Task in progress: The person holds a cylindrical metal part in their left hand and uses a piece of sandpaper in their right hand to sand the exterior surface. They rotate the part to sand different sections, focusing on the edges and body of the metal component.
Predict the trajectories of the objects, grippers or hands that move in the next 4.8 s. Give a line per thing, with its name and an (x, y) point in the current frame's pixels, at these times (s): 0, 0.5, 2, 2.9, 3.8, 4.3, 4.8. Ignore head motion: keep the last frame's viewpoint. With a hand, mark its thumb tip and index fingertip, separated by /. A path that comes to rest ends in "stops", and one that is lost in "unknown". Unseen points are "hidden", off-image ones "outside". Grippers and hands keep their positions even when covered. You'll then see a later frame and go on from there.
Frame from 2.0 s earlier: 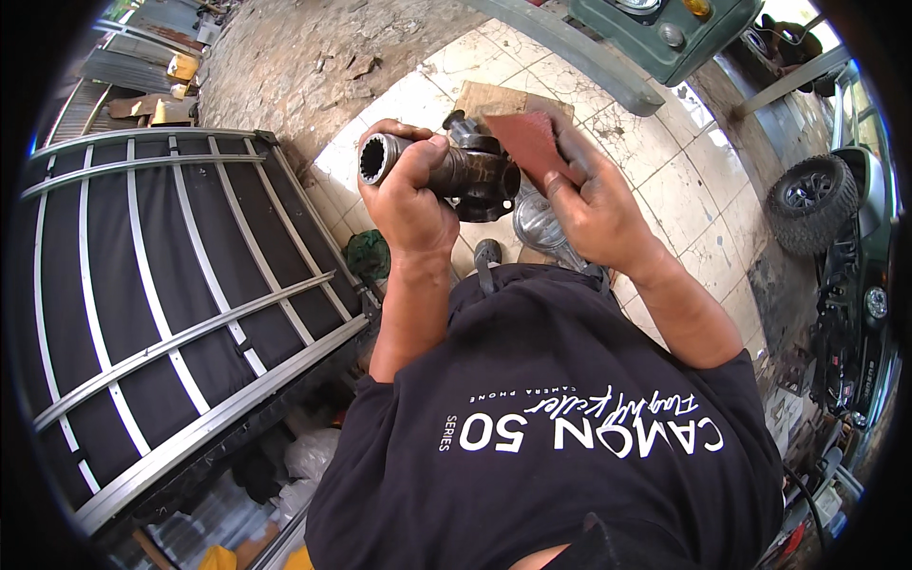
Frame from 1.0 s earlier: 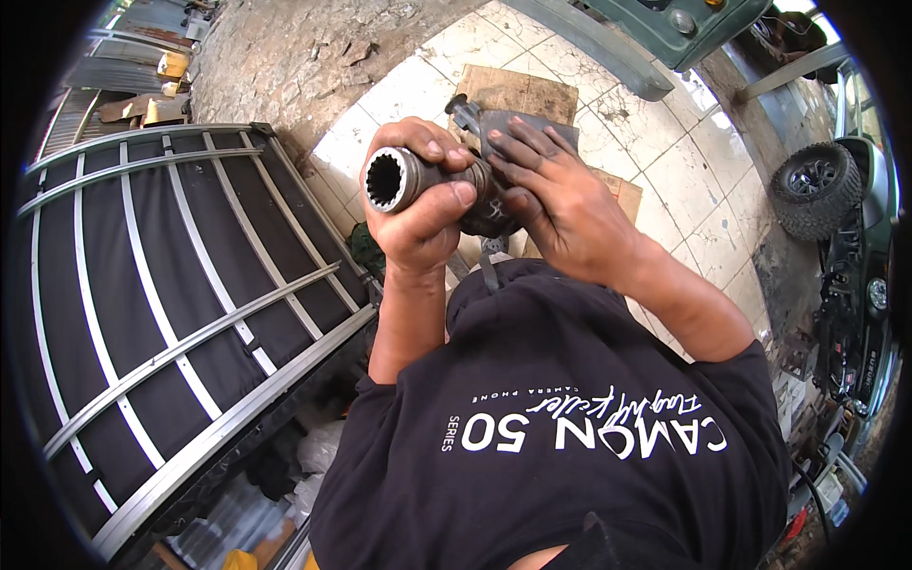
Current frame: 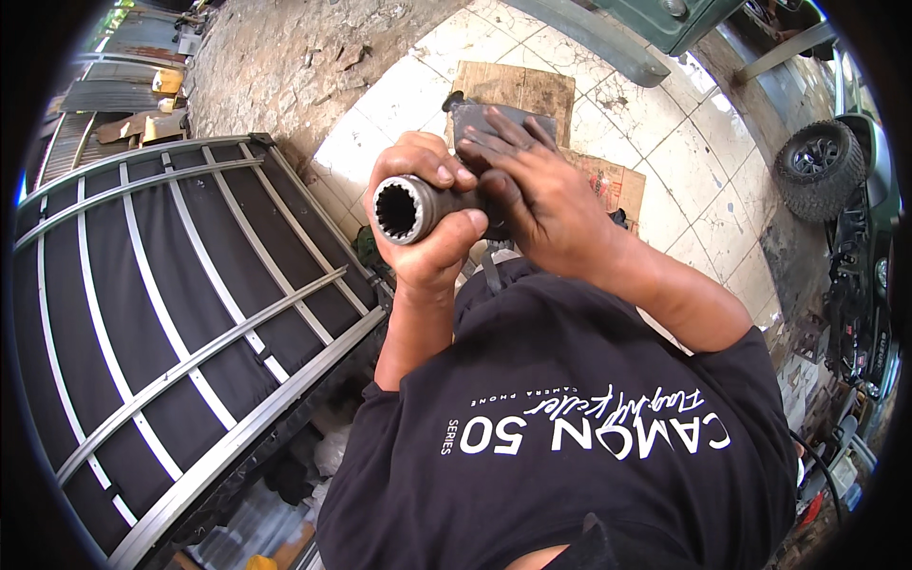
metal splined driveshaft yoke: (452, 204) (451, 193) (464, 198) (454, 204) (471, 210) (459, 215) (457, 222)
red and grey sandpaper: (503, 138) (526, 165) (502, 141) (520, 174) (512, 151) (514, 170) (514, 174)
left hand: (471, 232)/(436, 175) (461, 217)/(422, 168) (484, 217)/(448, 173) (464, 228)/(428, 179) (490, 234)/(455, 186) (475, 241)/(438, 191) (478, 247)/(442, 204)
right hand: (487, 186)/(470, 141) (515, 235)/(496, 180) (490, 192)/(469, 141) (522, 232)/(496, 181) (500, 212)/(481, 159) (511, 239)/(486, 186) (515, 248)/(489, 193)

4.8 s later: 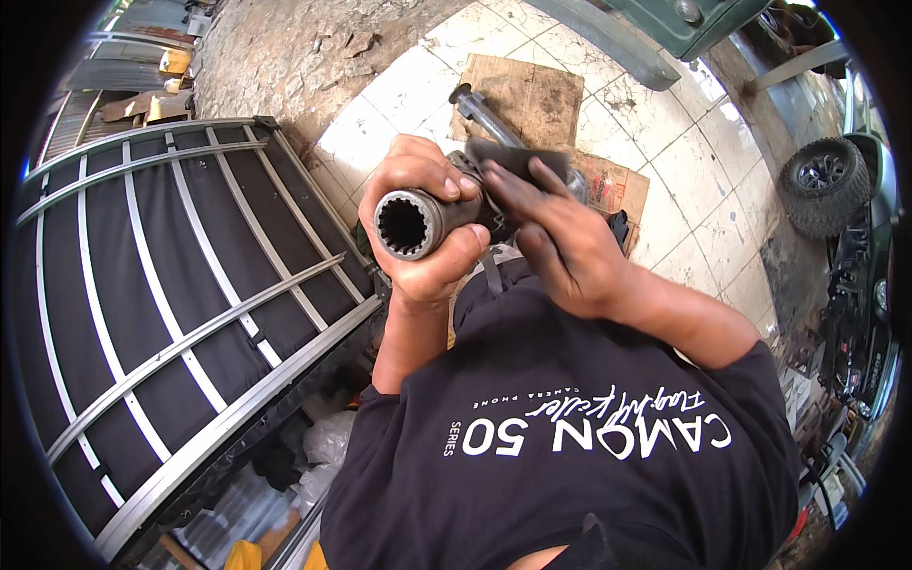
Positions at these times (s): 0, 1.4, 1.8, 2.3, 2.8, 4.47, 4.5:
metal splined driveshaft yoke: (456, 209) (466, 227) (475, 223) (471, 213) (471, 225) stops
red and grey sandpaper: (516, 164) (519, 160) (516, 145) (526, 151) (534, 174) stops
left hand: (476, 235)/(441, 190) (471, 265)/(438, 211) (476, 259)/(439, 206) (440, 245)/(403, 182) (428, 272)/(394, 220) (463, 275)/(434, 234) (460, 273)/(430, 231)
right hand: (514, 239)/(490, 182) (514, 233)/(493, 182) (505, 214)/(478, 161) (529, 232)/(500, 184) (555, 250)/(530, 212) (524, 234)/(492, 189) (530, 237)/(499, 190)

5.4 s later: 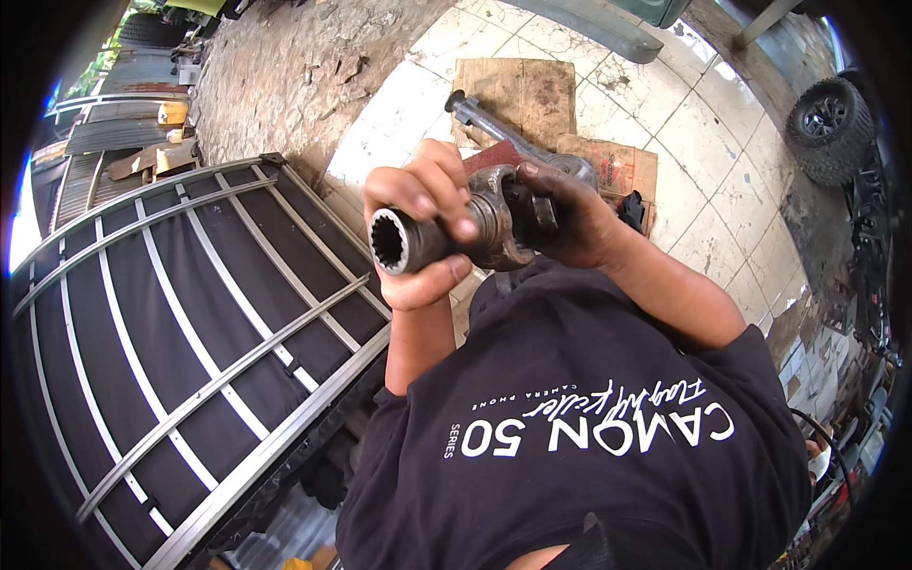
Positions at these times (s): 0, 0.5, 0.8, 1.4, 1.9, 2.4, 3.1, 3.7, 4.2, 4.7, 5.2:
metal splined driveshaft yoke: (475, 224) (456, 214) (445, 216) (444, 202) (436, 199) (434, 194) (450, 200) (454, 207) (462, 213) (467, 210) (476, 211)
red and grey sandpaper: (494, 157) (500, 151) (501, 159) (486, 132) (497, 149) (483, 129) (527, 131) (525, 155) (482, 144) (505, 152) (485, 141)
left hand: (459, 263)/(410, 203) (374, 207)/(368, 196) (395, 186)/(381, 180) (401, 166)/(387, 160) (390, 163)/(375, 157) (397, 161)/(376, 157) (371, 185)/(360, 181) (375, 205)/(360, 190) (434, 188)/(412, 176) (447, 185)/(428, 170) (454, 192)/(437, 178)
right hand: (529, 165)/(490, 177) (531, 174)/(512, 148) (530, 213)/(466, 183) (500, 196)/(456, 156) (500, 213)/(462, 169) (488, 193)/(451, 148) (556, 145)/(519, 110) (531, 183)/(514, 153) (527, 201)/(465, 164) (536, 215)/(498, 177) (518, 201)/(463, 161)

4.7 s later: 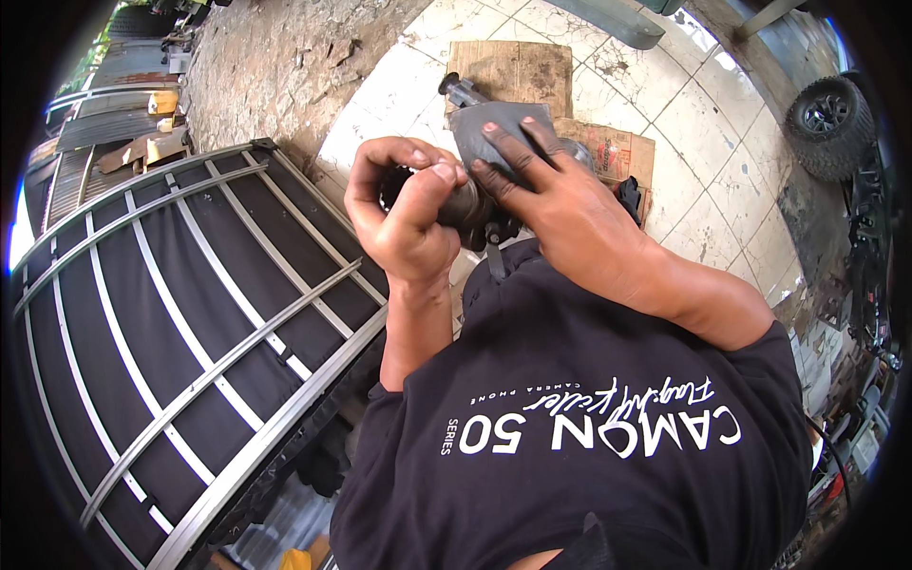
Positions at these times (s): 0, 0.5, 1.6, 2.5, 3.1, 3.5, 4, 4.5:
metal splined driveshaft yoke: (459, 202) (469, 204) (459, 198) (438, 202) (428, 200) (455, 210) (453, 217) (450, 230)
red and grey sandpaper: (499, 140) (478, 129) (484, 134) (461, 136) (449, 128) (449, 140) (501, 156) (510, 169)
left hand: (437, 176)/(417, 160) (445, 183)/(427, 169) (426, 178)/(407, 164) (390, 179)/(373, 170) (376, 178)/(354, 169) (405, 210)/(390, 188) (356, 242)/(342, 222) (370, 261)/(353, 241)
right hand: (532, 205)/(492, 166) (512, 191)/(455, 149) (513, 189)/(459, 151) (499, 199)/(439, 152) (492, 194)/(431, 145) (503, 182)/(446, 144) (559, 196)/(494, 157) (560, 204)/(505, 162)

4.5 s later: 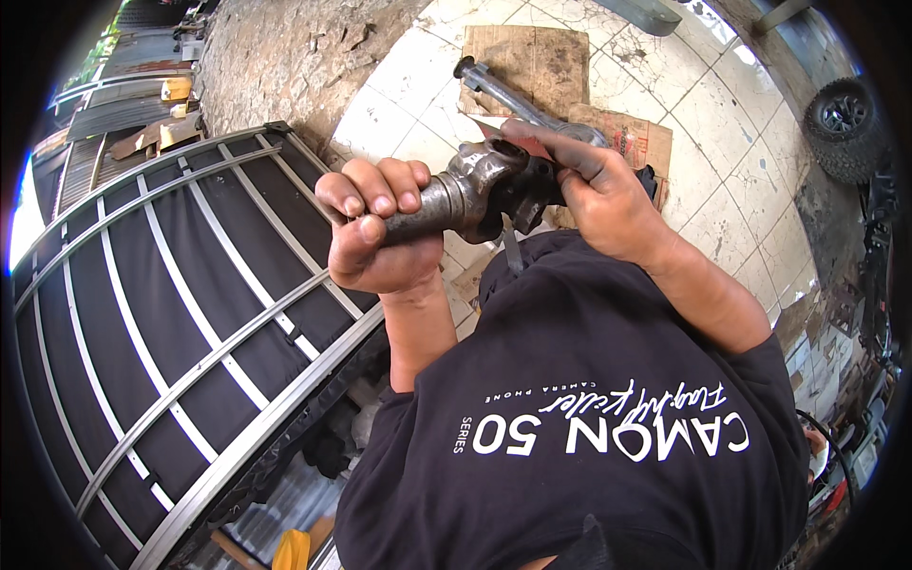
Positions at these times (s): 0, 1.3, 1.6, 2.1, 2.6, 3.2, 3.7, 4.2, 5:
metal splined driveshaft yoke: (449, 199) (468, 191) (468, 188) (457, 190) (457, 158) (408, 118) (365, 139) (390, 154) (418, 187)
red and grey sandpaper: (516, 141) (493, 131) (483, 127) (493, 140) (481, 89) (480, 55) (425, 40) (471, 88) (507, 75)
left hand: (365, 229)/(349, 209) (440, 182)/(421, 171) (434, 181)/(417, 167) (423, 177)/(406, 166) (414, 136)/(394, 122) (347, 95)/(321, 88) (295, 126)/(270, 119) (320, 135)/(295, 125) (316, 180)/(302, 173)
right hand: (568, 179)/(510, 133) (528, 184)/(477, 145) (521, 179)/(464, 136) (542, 209)/(477, 161) (519, 161)/(470, 104) (529, 154)/(460, 92) (490, 135)/(395, 82) (527, 190)/(447, 136) (538, 116)/(508, 81)

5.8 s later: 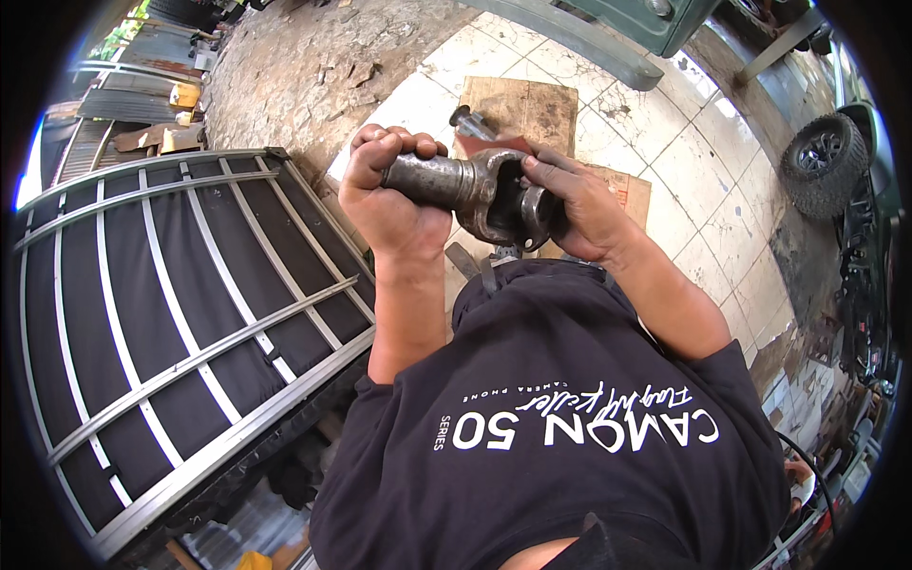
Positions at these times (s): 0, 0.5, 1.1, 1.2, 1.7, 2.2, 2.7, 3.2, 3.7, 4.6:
metal splined driveshaft yoke: (466, 188) (466, 186) (456, 159) (454, 156) (442, 165) (447, 163) (448, 172) (430, 169) (446, 177) (472, 174)
red and grey sandpaper: (493, 145) (499, 132) (496, 112) (490, 110) (490, 137) (492, 123) (487, 121) (469, 118) (463, 120) (485, 141)
left hand: (382, 142)/(376, 136) (420, 140)/(406, 122) (441, 146)/(407, 124) (437, 143)/(403, 124) (420, 146)/(397, 123) (423, 150)/(402, 125) (428, 153)/(401, 131) (373, 146)/(364, 123) (379, 146)/(380, 124) (431, 164)/(413, 125)
right hand: (530, 161)/(499, 145) (527, 147)/(505, 150) (471, 196)/(480, 128) (466, 185)/(476, 121) (459, 237)/(471, 152) (466, 204)/(471, 138) (462, 164)/(467, 128) (531, 124)/(478, 139) (536, 152)/(478, 149) (500, 164)/(471, 113)

